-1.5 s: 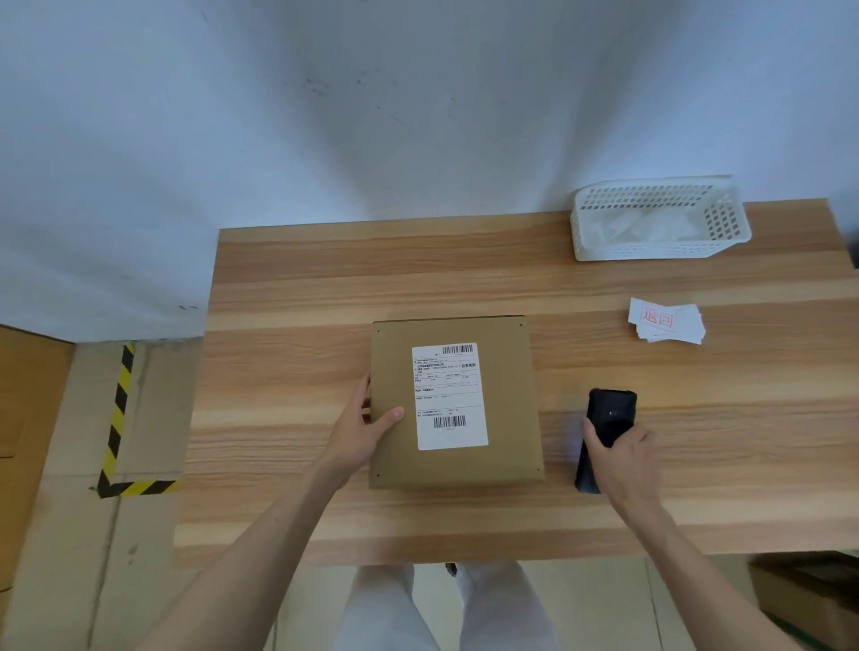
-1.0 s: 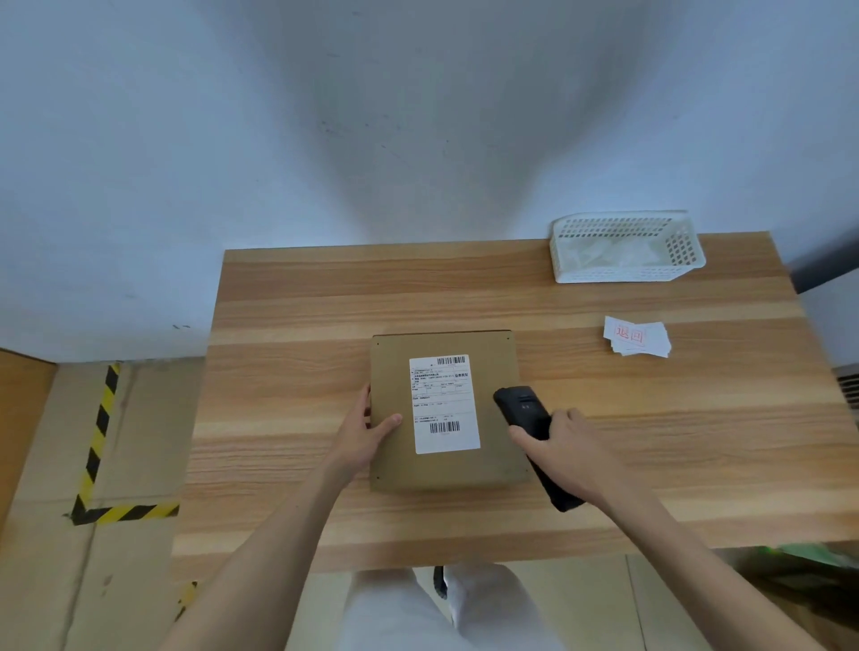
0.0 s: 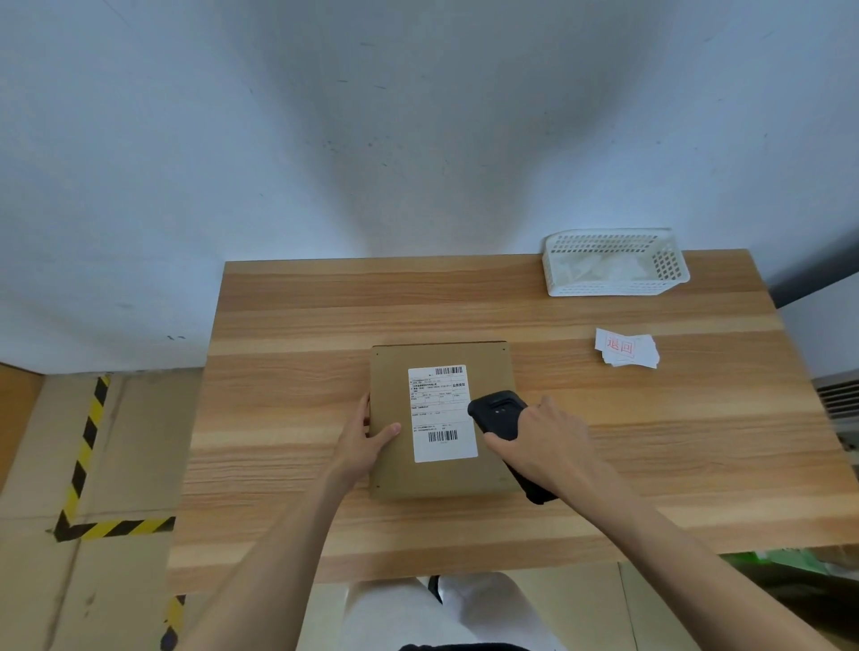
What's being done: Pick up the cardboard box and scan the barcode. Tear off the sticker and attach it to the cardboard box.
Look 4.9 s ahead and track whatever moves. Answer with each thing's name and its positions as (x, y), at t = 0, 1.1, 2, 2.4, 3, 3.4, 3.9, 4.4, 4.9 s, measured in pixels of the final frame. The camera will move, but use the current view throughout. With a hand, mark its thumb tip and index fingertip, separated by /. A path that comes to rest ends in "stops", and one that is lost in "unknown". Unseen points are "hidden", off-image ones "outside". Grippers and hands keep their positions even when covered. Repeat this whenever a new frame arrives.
black handheld barcode scanner: (514, 444) (561, 453) stops
white sticker with red characters: (624, 346) (624, 346) (620, 344) (622, 339) (576, 291) (462, 270) (441, 265) (442, 270) (446, 276)
left hand: (400, 422)/(379, 388) (415, 383)/(384, 355) (606, 338)/(594, 339) (608, 337)/(605, 339) (570, 288)/(568, 291) (446, 264)/(448, 279) (422, 259)/(428, 266) (422, 265)/(428, 273) (429, 268)/(416, 253)
right hand: (493, 428)/(530, 441) (579, 414)/(597, 424) (644, 348)/(649, 355) (645, 347)/(650, 350) (611, 299)/(603, 305) (513, 286)/(508, 293) (492, 287)/(486, 297) (495, 296)/(488, 301) (495, 304)/(491, 312)

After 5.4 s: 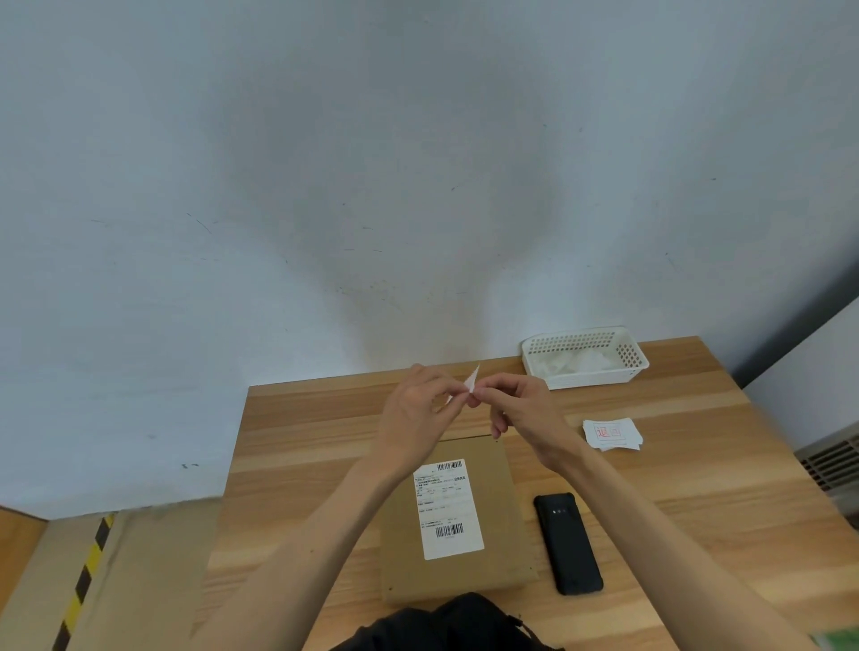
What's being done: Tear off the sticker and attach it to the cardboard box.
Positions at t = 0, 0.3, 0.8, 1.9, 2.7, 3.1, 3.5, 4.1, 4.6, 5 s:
left hand: (465, 394)/(465, 395) (464, 396)/(465, 396) (465, 400)/(465, 405) (461, 399)/(463, 408) (463, 400)/(465, 408) (462, 401)/(463, 409) (464, 404)/(462, 411) (462, 404)/(462, 414) stops
right hand: (476, 391)/(470, 397) (476, 392)/(468, 400) (472, 399)/(467, 408) (472, 399)/(466, 411) (473, 400)/(464, 410) (472, 399)/(465, 413) (471, 405)/(466, 416) stops

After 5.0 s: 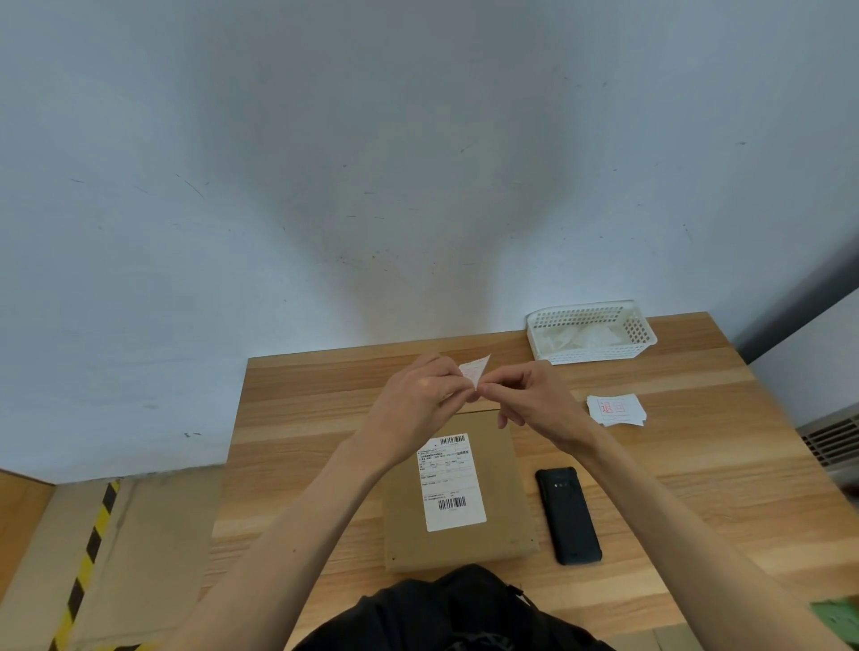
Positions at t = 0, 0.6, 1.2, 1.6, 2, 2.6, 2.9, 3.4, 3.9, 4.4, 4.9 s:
white sticker with red characters: (472, 370) (465, 369) (472, 375) (468, 373) (472, 373) (512, 353) (538, 366) (541, 370) (542, 366) (484, 395) (446, 436)
white sticker backing paper: hidden hidden hidden hidden (510, 377) (608, 355) (626, 345) (594, 328) hidden hidden hidden
left hand: (472, 387)/(469, 396) (463, 389)/(467, 398) (462, 385)/(464, 392) (466, 386)/(467, 395) (448, 375)/(451, 384) (488, 356)/(495, 359) (531, 365)/(537, 375) (533, 379)/(544, 383) (539, 374)/(545, 382) (507, 407)/(502, 420) (417, 441)/(422, 444)
right hand: (482, 387)/(474, 399) (476, 387)/(468, 398) (477, 385)/(470, 396) (472, 383)/(474, 394) (529, 386)/(535, 394) (628, 363)/(636, 370) (625, 332)/(629, 338) (597, 321)/(591, 325) (549, 352)/(552, 365) (503, 396)/(501, 402) (477, 426)/(473, 436)

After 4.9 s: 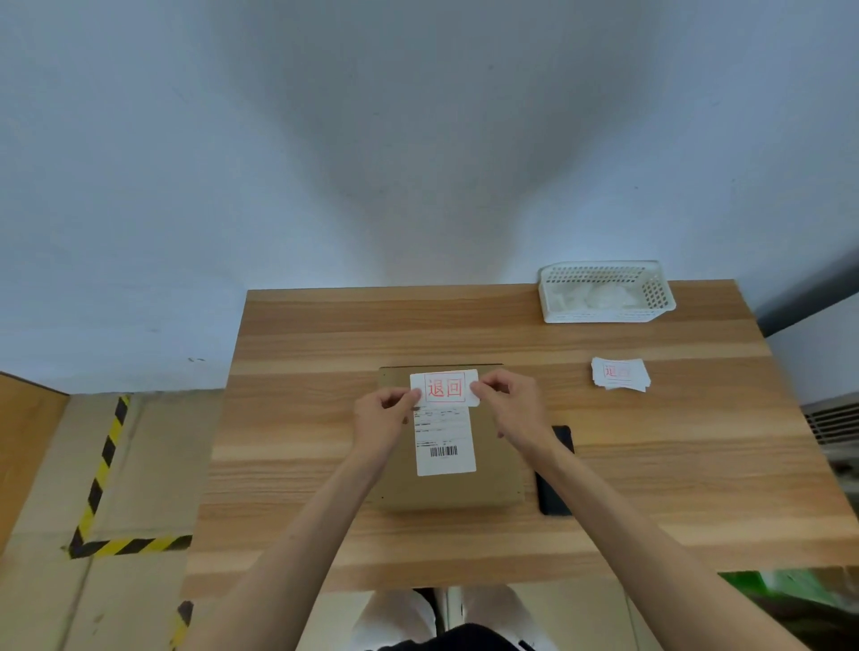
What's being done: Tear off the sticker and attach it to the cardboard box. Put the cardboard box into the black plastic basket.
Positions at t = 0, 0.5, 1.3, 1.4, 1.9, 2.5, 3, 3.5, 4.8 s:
cardboard box with shipping label: (448, 436) (448, 436) (448, 436) (448, 436) (448, 436) (448, 436) (448, 436) (445, 432) outside
white sticker with red characters: (444, 389) (448, 474) (448, 488) (449, 488) (447, 489) (449, 489) (448, 488) (449, 486) outside
left hand: (414, 391)/(419, 394) (423, 477)/(419, 485) (425, 493)/(412, 501) (430, 485)/(411, 499) (430, 471)/(403, 491) (439, 498)/(405, 486) (411, 489)/(386, 485) (404, 471)/(393, 449) outside
right hand: (477, 383)/(471, 393) (474, 469)/(475, 480) (477, 481)/(489, 494) (474, 481)/(494, 490) (461, 467)/(490, 481) (456, 498)/(489, 495) (483, 488)/(515, 486) (495, 461)/(505, 453) outside

